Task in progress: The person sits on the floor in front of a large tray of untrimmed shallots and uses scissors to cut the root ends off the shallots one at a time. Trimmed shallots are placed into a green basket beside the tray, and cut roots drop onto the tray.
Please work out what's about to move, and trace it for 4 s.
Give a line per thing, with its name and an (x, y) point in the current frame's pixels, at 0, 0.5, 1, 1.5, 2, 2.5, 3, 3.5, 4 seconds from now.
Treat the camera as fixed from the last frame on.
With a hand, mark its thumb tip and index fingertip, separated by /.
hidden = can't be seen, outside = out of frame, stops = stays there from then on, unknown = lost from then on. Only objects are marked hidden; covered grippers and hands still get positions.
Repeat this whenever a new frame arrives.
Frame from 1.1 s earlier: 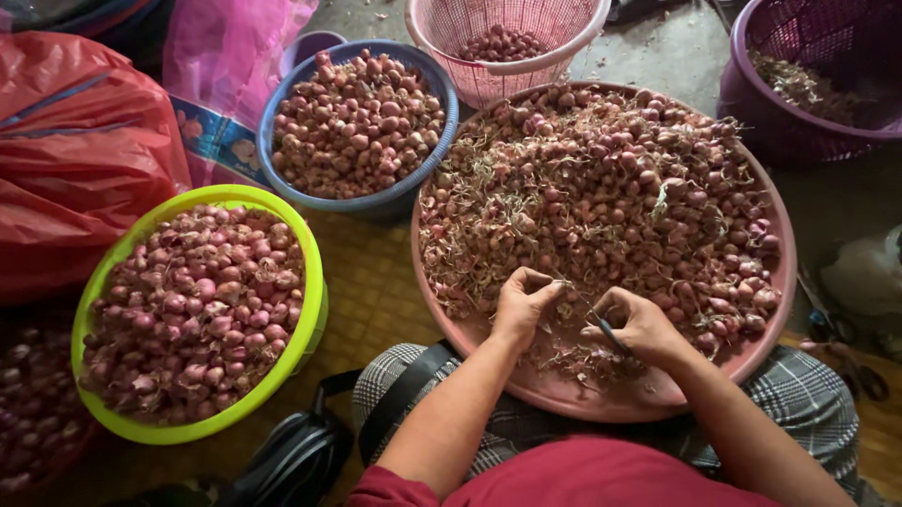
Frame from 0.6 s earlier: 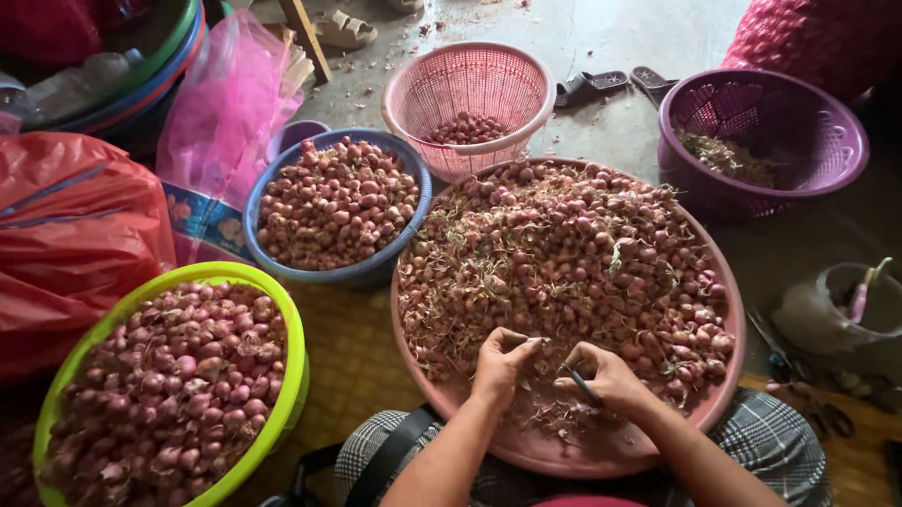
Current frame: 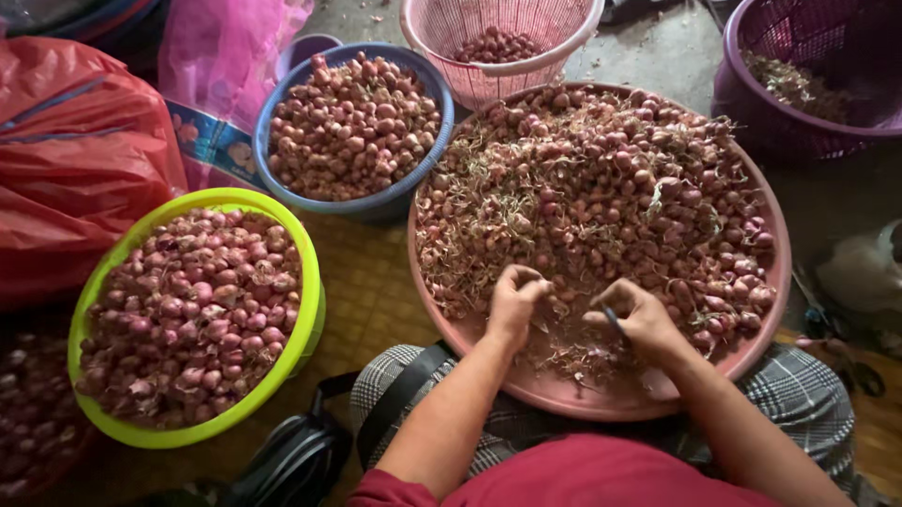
black-handled scissors: (612, 320) (611, 310) (606, 302) (602, 294) (595, 292) (587, 297) (599, 288) (588, 307) (610, 309)
small reddish shallot: hidden hidden (586, 311) (583, 299) (582, 299) (564, 278) (563, 279) (551, 268) (548, 276)
left hand: (545, 279)/(539, 274) (538, 266)/(546, 252) (582, 311)/(578, 304) (579, 302)/(577, 298) (579, 301)/(574, 294) (562, 282)/(555, 271) (558, 284)/(558, 271) (550, 268)/(545, 260) (547, 275)/(541, 270)
right hand: (586, 318)/(595, 305) (585, 305)/(596, 286) (586, 304)/(592, 279) (583, 302)/(591, 273) (582, 305)/(588, 275) (586, 326)/(597, 289) (587, 312)/(605, 290) (577, 327)/(590, 304) (593, 318)/(606, 303)

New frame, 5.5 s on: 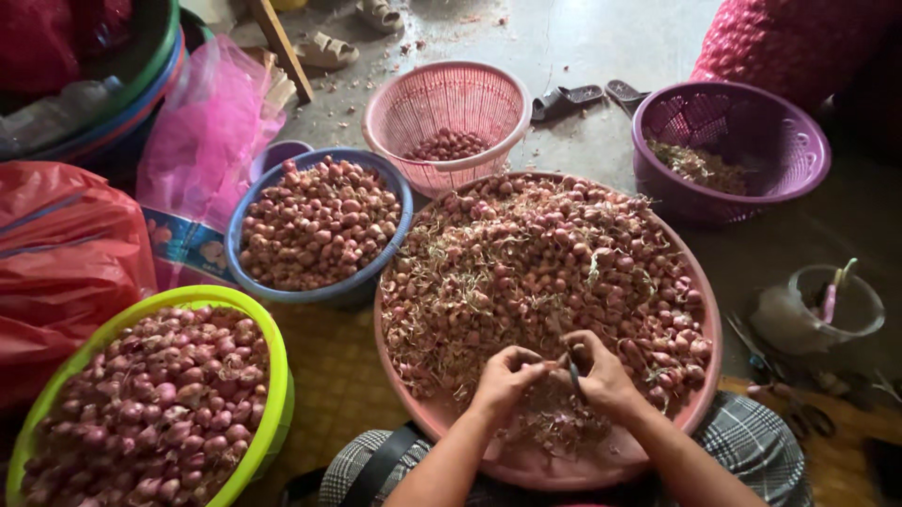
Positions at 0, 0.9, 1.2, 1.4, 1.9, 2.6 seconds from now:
black-handled scissors: (572, 369) (568, 365) (562, 386) (564, 383) (575, 371) (565, 335)
small reddish shallot: (550, 366) (522, 348) (522, 348) (524, 352) (558, 380) (542, 350)
left hand: (542, 367)/(539, 362) (521, 345)/(521, 337) (519, 346)/(513, 345) (525, 348)/(518, 347) (553, 377)/(548, 371) (538, 352)/(540, 341)
right hand: (551, 373)/(560, 342) (553, 384)/(566, 357) (549, 401)/(559, 381) (547, 394)/(559, 376) (556, 378)/(560, 347) (548, 342)/(554, 318)

